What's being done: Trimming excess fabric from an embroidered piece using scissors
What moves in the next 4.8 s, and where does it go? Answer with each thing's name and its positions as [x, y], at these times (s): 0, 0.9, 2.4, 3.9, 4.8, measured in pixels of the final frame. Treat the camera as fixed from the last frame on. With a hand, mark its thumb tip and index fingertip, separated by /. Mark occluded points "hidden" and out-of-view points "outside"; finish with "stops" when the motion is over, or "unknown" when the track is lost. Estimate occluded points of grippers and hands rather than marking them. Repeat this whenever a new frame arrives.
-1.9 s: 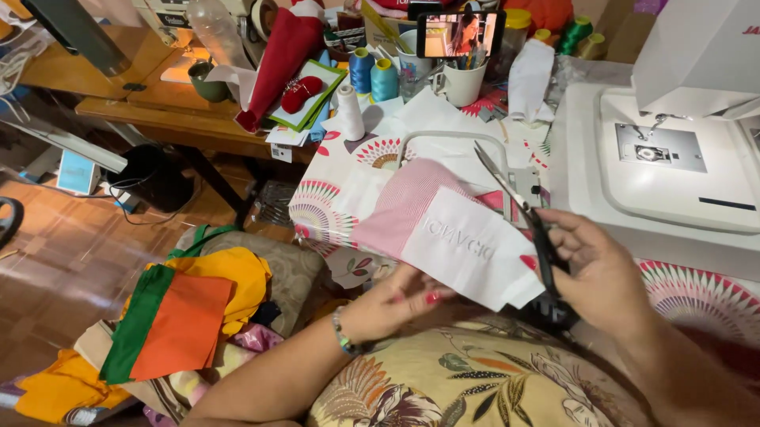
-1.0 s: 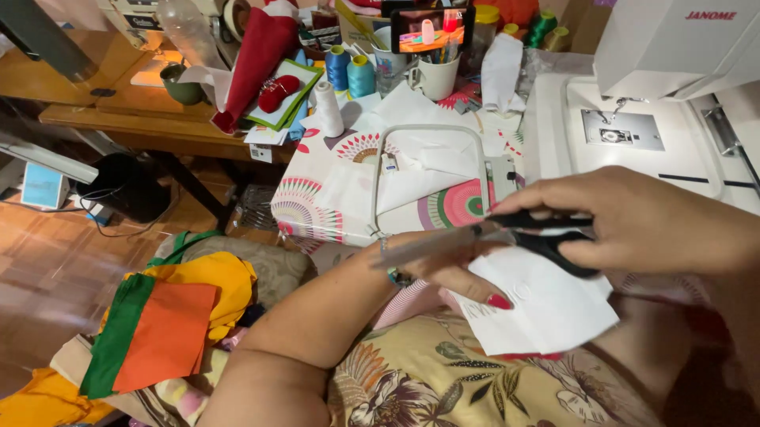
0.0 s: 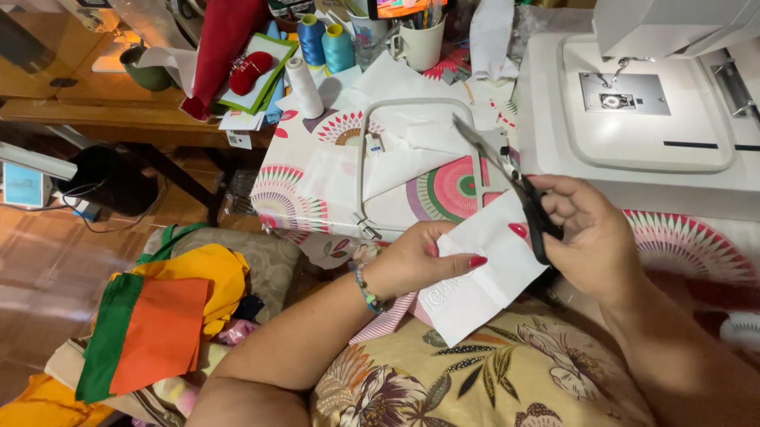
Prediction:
black-handled scissors: [514, 180] [589, 270] [522, 273] [507, 255] [479, 201]
pink striped embroidered fabric with white backing: [457, 282] [440, 267] [451, 279] [453, 277] [420, 222]
wide white backing scrap: hidden hidden [498, 222] [503, 216] [458, 162]
left hand: [478, 257]/[483, 250] [456, 240]/[461, 236] [466, 249]/[473, 241] [468, 235]/[478, 240] [446, 178]/[443, 187]
right hand: [520, 229]/[529, 184] [604, 327]/[596, 268] [545, 324]/[535, 273] [522, 298]/[513, 252] [484, 223]/[473, 198]

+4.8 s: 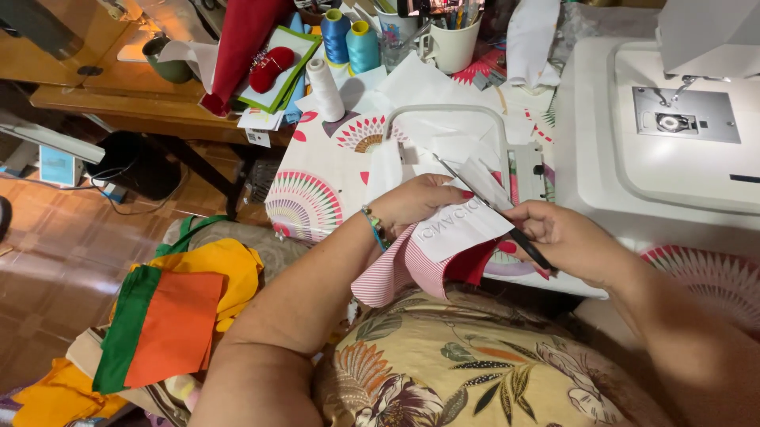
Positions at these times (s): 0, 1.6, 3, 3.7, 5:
black-handled scissors: [505, 223] [553, 243] hidden [500, 181] [488, 213]
pink striped embroidered fabric with white backing: [439, 243] [483, 292] hidden [449, 279] [452, 294]
wide white backing scrap: [484, 181] [427, 177] [339, 300] hidden hidden
left hand: [470, 198]/[466, 207] [403, 193]/[416, 178] [328, 289]/[336, 287] [459, 255]/[461, 243] [445, 291]/[483, 225]
right hand: [508, 248]/[498, 219] [550, 296]/[548, 254] unknown

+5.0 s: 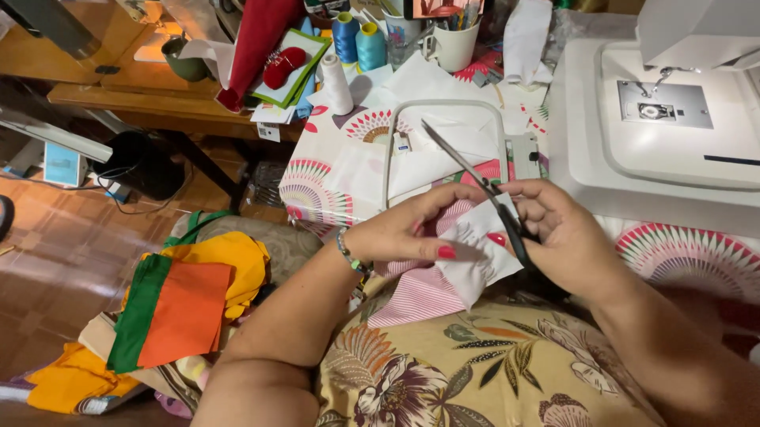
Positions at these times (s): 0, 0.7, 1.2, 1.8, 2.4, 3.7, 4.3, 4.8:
black-handled scissors: [489, 190] [503, 142] [483, 164] [547, 258] [523, 243] [514, 240] [513, 233] [511, 230]
pink striped embroidered fabric with white backing: [457, 261] [465, 216] [468, 225] [437, 201] [449, 205] [454, 215] [456, 216] [459, 224]
left hand: [453, 252]/[485, 199] [352, 214]/[420, 194] [456, 213]/[466, 219] [406, 191]/[424, 172] [422, 203]/[433, 182] [433, 212]/[457, 199] [440, 215]/[461, 198] [451, 220]/[468, 224]
right hand: [494, 240]/[497, 184] [537, 194]/[526, 137] [505, 207]/[496, 162] [572, 310]/[571, 258] [542, 288]/[540, 243] [527, 290]/[530, 243] [530, 283]/[533, 238] [526, 278]/[528, 232]

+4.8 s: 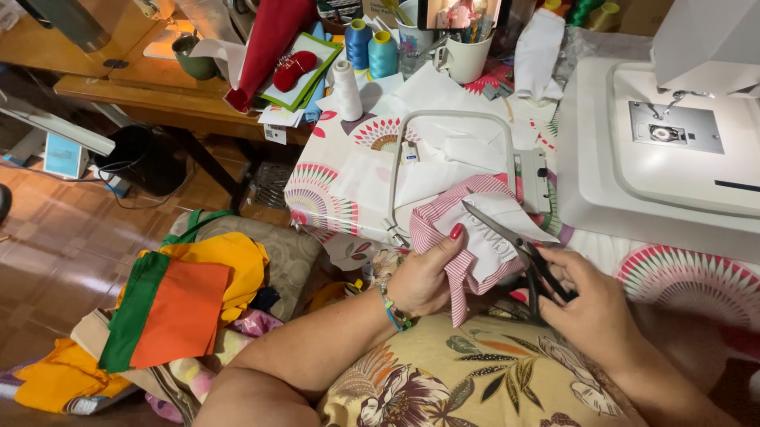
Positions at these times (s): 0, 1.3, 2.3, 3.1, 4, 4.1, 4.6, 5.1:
black-handled scissors: [522, 247] [511, 222] [511, 232] hidden [534, 237] [535, 232] [539, 231] [540, 227]
pink striped embroidered fabric with white backing: [469, 237] [477, 231] [449, 223] [447, 207] [447, 207] [447, 207] [450, 231] [419, 234]
small white backing scrap: [508, 216] [511, 187] [523, 180] [335, 301] hidden hidden hidden hidden
left hand: [463, 234]/[480, 238] [469, 208]/[482, 211] [528, 191]/[518, 179] [332, 295]/[331, 291] [335, 258]/[339, 269] [345, 234]/[350, 244] [493, 210]/[515, 201] [475, 197]/[468, 200]
right hand: [536, 297]/[540, 250] [522, 257]/[519, 229] [519, 273]/[525, 222] [514, 274]/[518, 265] [532, 281]/[538, 238] [530, 279]/[538, 232] [533, 286]/[544, 238] [535, 279]/[546, 234]

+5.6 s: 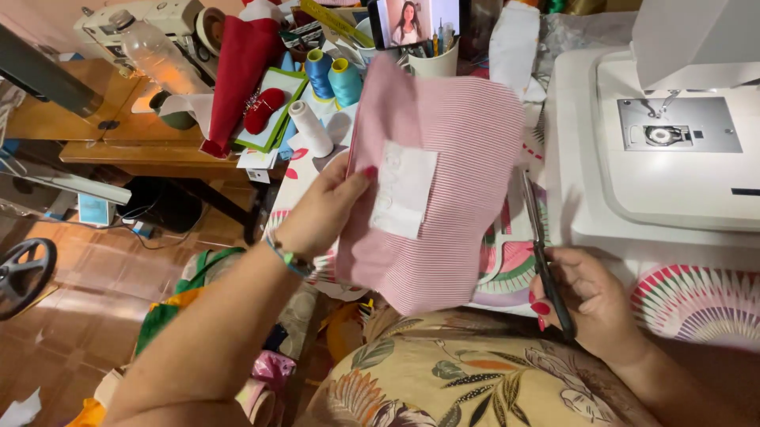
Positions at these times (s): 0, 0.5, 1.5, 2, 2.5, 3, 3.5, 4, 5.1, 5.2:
black-handled scissors: [540, 255] [541, 254] [536, 263] [536, 264] [545, 276] [568, 299] [555, 307] [555, 314] [537, 314] [538, 312]
pink striped embroidered fabric with white backing: [425, 192] [445, 237] [443, 238] [448, 242] [441, 250] [459, 268] [449, 258] [470, 267] [469, 278] [468, 276]
left hand: [378, 180]/[381, 182] [401, 234]/[418, 225] [411, 229]/[419, 214] [416, 236]/[430, 223] [403, 251]/[410, 225] [429, 262]/[444, 245] [411, 249]/[431, 235] [428, 261]/[444, 242] [430, 265]/[446, 255] [432, 265]/[448, 258]
right hand: [534, 308]/[542, 260] [534, 312]/[542, 261] [534, 320]/[540, 265] [536, 319]/[541, 266] [549, 329]/[557, 274] [581, 355]/[571, 304] [565, 367]/[576, 301] [574, 378]/[574, 311] [558, 372]/[553, 314] [560, 372]/[555, 314]

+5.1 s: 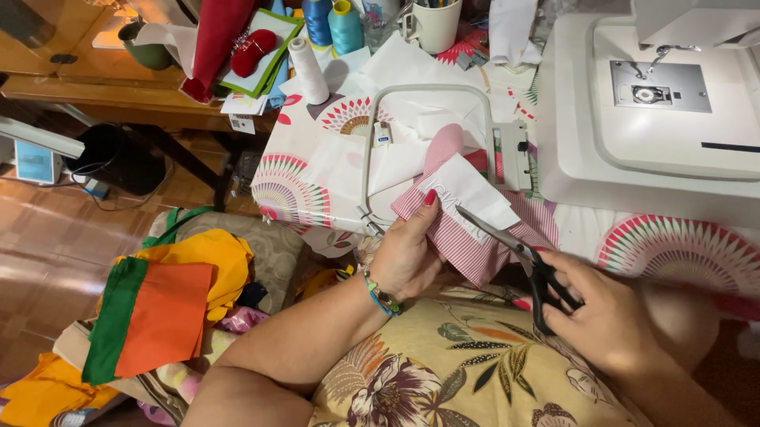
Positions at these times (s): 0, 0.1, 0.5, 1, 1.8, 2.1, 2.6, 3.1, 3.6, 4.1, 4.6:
black-handled scissors: [528, 255] [529, 253] [525, 249] [519, 245] [526, 243] [526, 240] [522, 229] [499, 204] [496, 200] [514, 198] [530, 198]
pink striped embroidered fabric with white backing: [469, 219] [468, 218] [480, 229] [485, 235] [495, 230] [495, 224] [490, 216] [480, 195] stops
narrow white backing strip: hidden hidden [486, 193] [487, 206] [502, 204] [508, 207] [514, 205] [472, 175] [465, 173] [313, 268] hidden
left hand: [436, 203]/[450, 195] [437, 203]/[452, 198] [445, 206]/[461, 200] [458, 217]/[474, 213] [465, 223]/[477, 231] [467, 238]/[481, 226] [471, 220]/[475, 235] [427, 174]/[415, 160] [444, 169]/[451, 165] [299, 272]/[302, 271] [335, 264]/[335, 245]
right hand: [544, 306]/[544, 255] [546, 306]/[545, 255] [539, 303]/[543, 252] [537, 298]/[538, 248] [540, 295]/[548, 245] [538, 293]/[547, 243] [538, 280]/[540, 231] [515, 242]/[510, 205] [516, 238]/[513, 202] [513, 238]/[511, 202] [524, 236]/[534, 194]

